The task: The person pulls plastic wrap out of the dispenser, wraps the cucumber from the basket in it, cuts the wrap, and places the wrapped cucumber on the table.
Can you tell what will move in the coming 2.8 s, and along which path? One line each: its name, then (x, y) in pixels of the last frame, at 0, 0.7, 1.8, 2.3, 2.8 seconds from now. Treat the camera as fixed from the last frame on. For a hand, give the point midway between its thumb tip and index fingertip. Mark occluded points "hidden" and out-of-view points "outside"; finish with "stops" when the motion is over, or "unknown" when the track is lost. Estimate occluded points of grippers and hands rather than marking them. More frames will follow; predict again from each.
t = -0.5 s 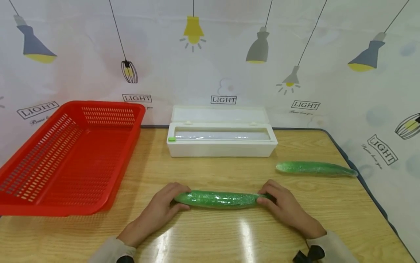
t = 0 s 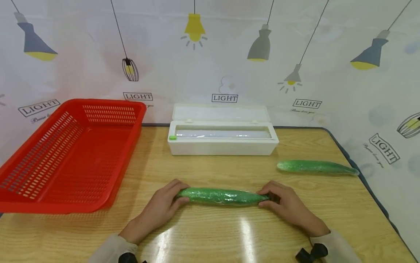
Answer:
plastic-wrapped green cucumber: (222, 197) (221, 196) (221, 198) (221, 185) hidden
left hand: (192, 191) (196, 190) (183, 188) (189, 176) unknown
right hand: (257, 196) (254, 187) (256, 192) (255, 181) unknown

